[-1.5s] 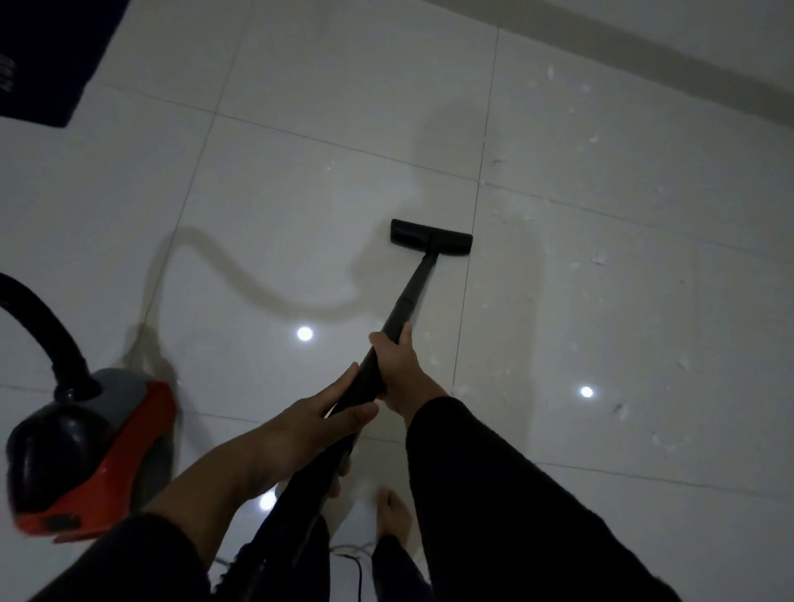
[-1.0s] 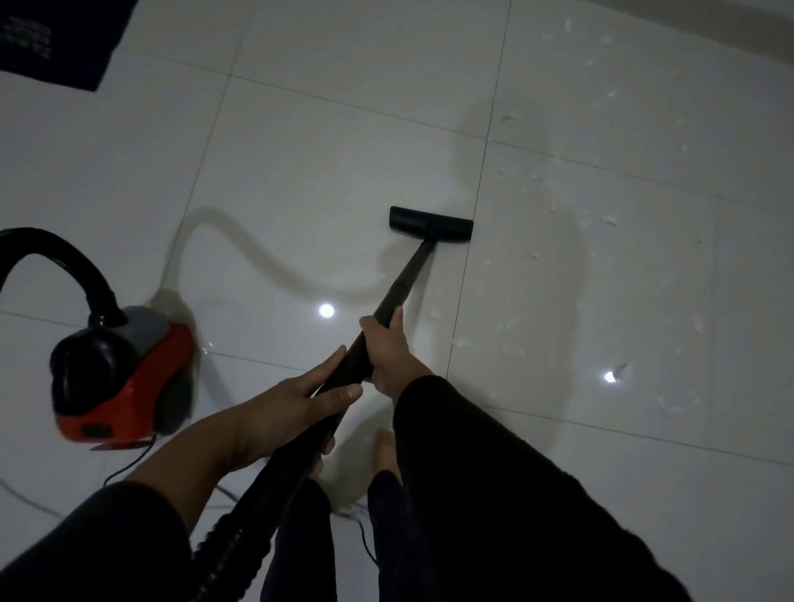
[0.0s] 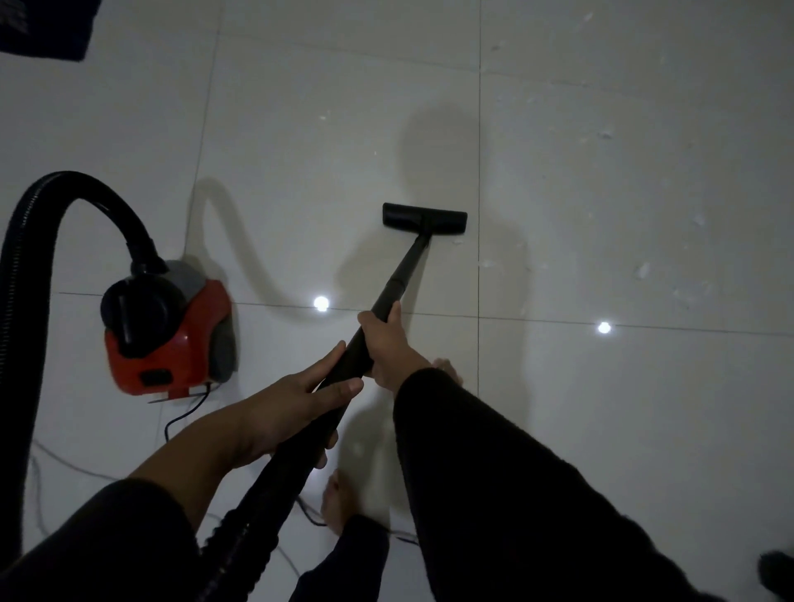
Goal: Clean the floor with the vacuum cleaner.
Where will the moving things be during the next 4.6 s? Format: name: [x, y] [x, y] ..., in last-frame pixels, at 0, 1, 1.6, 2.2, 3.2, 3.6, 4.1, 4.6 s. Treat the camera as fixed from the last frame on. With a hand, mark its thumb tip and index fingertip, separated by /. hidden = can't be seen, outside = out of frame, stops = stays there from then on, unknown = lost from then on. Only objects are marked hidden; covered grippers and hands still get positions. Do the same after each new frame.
black vacuum wand with floor nozzle and hose: [386, 300] [403, 449] [459, 475] [568, 384] [559, 202] [549, 132] [562, 44] outside
left hand: [365, 382]/[351, 333] outside/[352, 460] outside/[416, 495] [603, 486]/[540, 422] [590, 248]/[543, 227] [573, 164]/[539, 148] [588, 59]/[552, 55] outside
right hand: [356, 318]/[393, 300] [365, 433]/[413, 419] [419, 462]/[459, 446] [528, 399]/[546, 374] [528, 224]/[544, 215] [522, 156]/[536, 152] [534, 70]/[545, 75] [520, 7]/[534, 12]

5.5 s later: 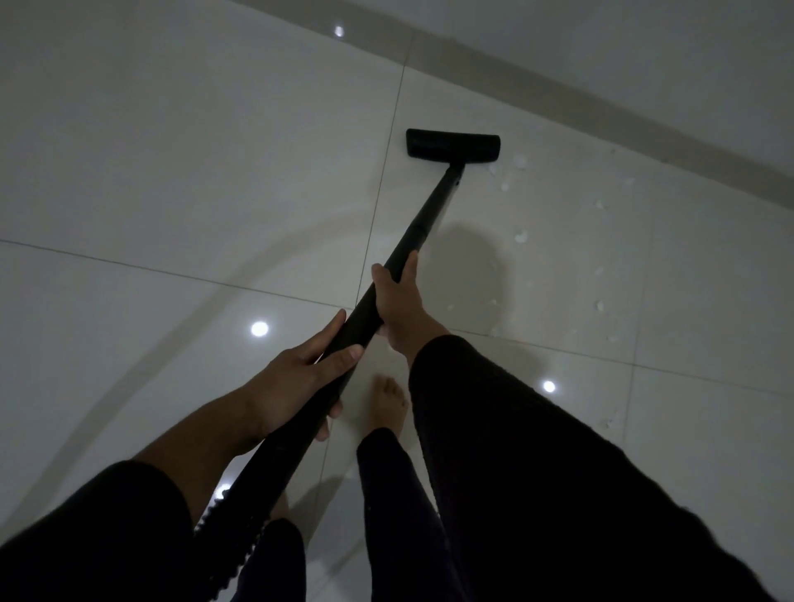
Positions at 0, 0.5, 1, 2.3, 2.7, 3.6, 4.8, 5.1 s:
black vacuum wand with floor nozzle and hose: [398, 261] [453, 184] [526, 163] [507, 279] [483, 341] [486, 503] outside outside
left hand: [360, 349]/[347, 304] [436, 250]/[411, 220] [520, 216]/[485, 191] [494, 362]/[465, 310] [461, 443]/[441, 375] outside/[447, 568] outside outside
right hand: [373, 269]/[412, 253] [421, 198]/[454, 188] [488, 179]/[518, 176] [474, 283]/[504, 274] [450, 339]/[484, 325] [446, 487]/[479, 450] outside outside

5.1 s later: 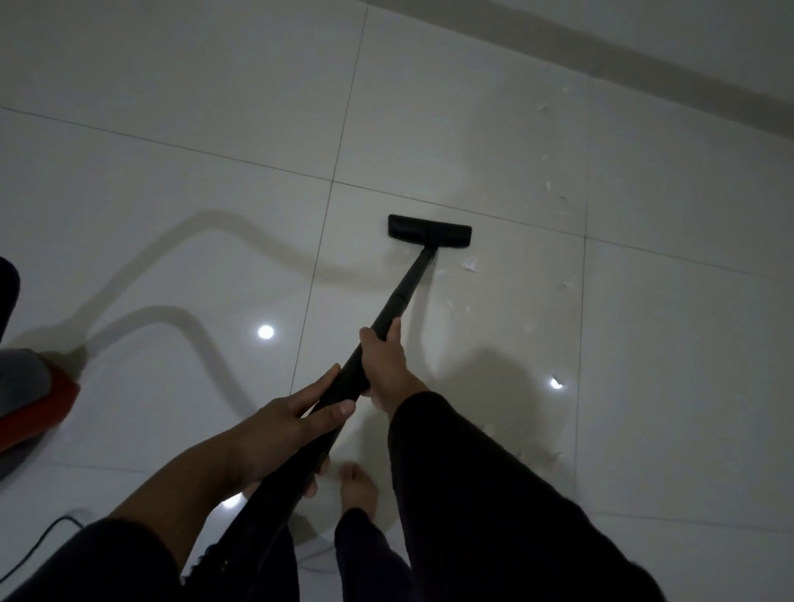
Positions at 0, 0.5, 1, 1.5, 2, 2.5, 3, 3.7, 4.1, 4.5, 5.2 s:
black vacuum wand with floor nozzle and hose: [383, 323] [399, 367] [394, 405] [318, 523] outside outside outside outside outside outside outside
left hand: [356, 403]/[345, 356] [367, 472]/[358, 412] [358, 511]/[352, 446] outside/[260, 574] outside outside outside outside outside outside outside
right hand: [360, 333]/[395, 319] [370, 377]/[405, 356] [371, 408]/[407, 387] [305, 509]/[351, 485] outside/[334, 574] outside outside outside outside outside outside

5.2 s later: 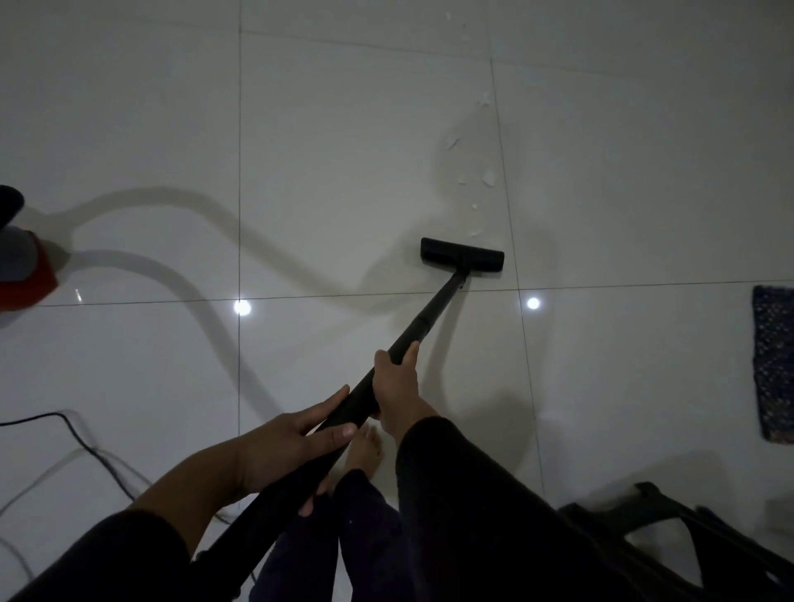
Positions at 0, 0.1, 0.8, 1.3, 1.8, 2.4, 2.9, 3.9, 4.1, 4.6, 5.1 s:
black vacuum wand with floor nozzle and hose: [401, 346] [404, 355] [458, 274] [463, 210] [450, 118] [433, 18] outside outside outside outside outside
left hand: [359, 428]/[354, 376] [362, 435]/[357, 384] [459, 324]/[429, 303] [461, 250]/[437, 236] [445, 134]/[425, 138] [423, 16]/[407, 28] outside outside outside outside outside
right hand: [377, 358]/[413, 344] [381, 365]/[416, 352] [436, 290]/[459, 277] [442, 229]/[463, 219] [431, 138]/[454, 136] [416, 45]/[440, 50] outside outside outside outside outside

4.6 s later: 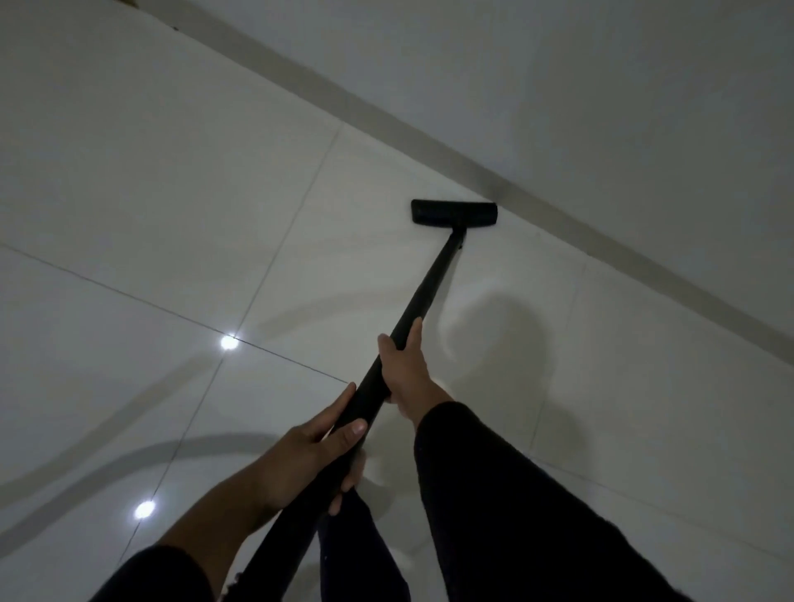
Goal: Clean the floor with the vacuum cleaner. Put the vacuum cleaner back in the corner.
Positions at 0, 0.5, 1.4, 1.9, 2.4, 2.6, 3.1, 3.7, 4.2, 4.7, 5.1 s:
black vacuum wand with floor nozzle and hose: [403, 328] [101, 487] outside outside outside outside outside outside outside outside outside
left hand: [367, 428]/[362, 378] outside/[32, 596] outside outside outside outside outside outside outside outside outside
right hand: [381, 337]/[418, 317] [103, 491]/[169, 434] outside outside outside outside outside outside outside outside outside

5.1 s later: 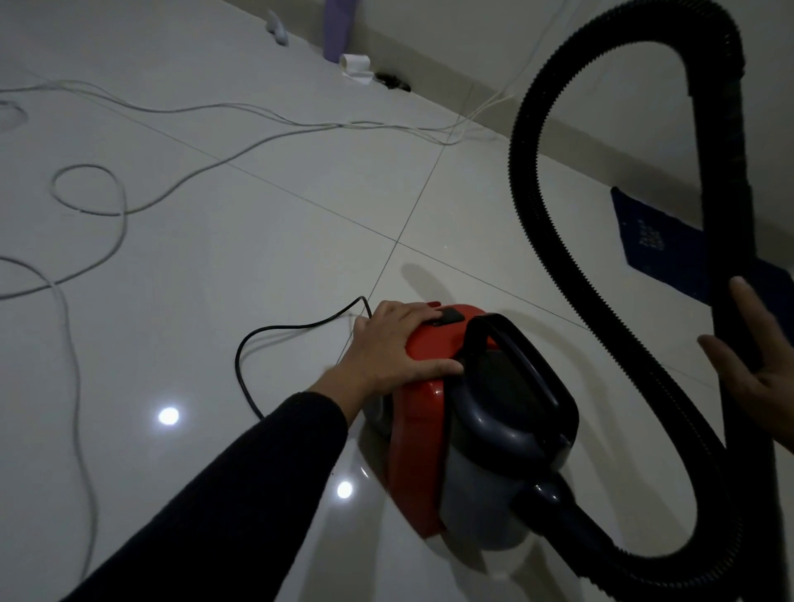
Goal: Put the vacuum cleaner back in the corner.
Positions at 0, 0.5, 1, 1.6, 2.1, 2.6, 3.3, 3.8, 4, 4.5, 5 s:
black vacuum wand with floor nozzle and hose: [747, 360] [729, 362] [747, 393] [776, 403] outside outside outside outside outside [736, 122] [715, 155]
red and black canister vacuum cleaner: [471, 416] [471, 416] [471, 416] [481, 417] [607, 366] outside [780, 112] [739, 127] [722, 139] [671, 185] [664, 195]
left hand: [462, 365]/[446, 311] [462, 355]/[443, 318] [515, 365]/[475, 313] [586, 364]/[515, 296] [718, 315]/[650, 261] outside outside outside/[756, 61] [781, 90]/[736, 81] [716, 152]/[684, 143] [709, 167]/[679, 157]
right hand: [693, 336]/[726, 277] [677, 338]/[710, 278] [693, 348]/[742, 286] [722, 355]/[755, 295] outside outside outside outside outside [721, 125]/[712, 105] [700, 166]/[699, 137]

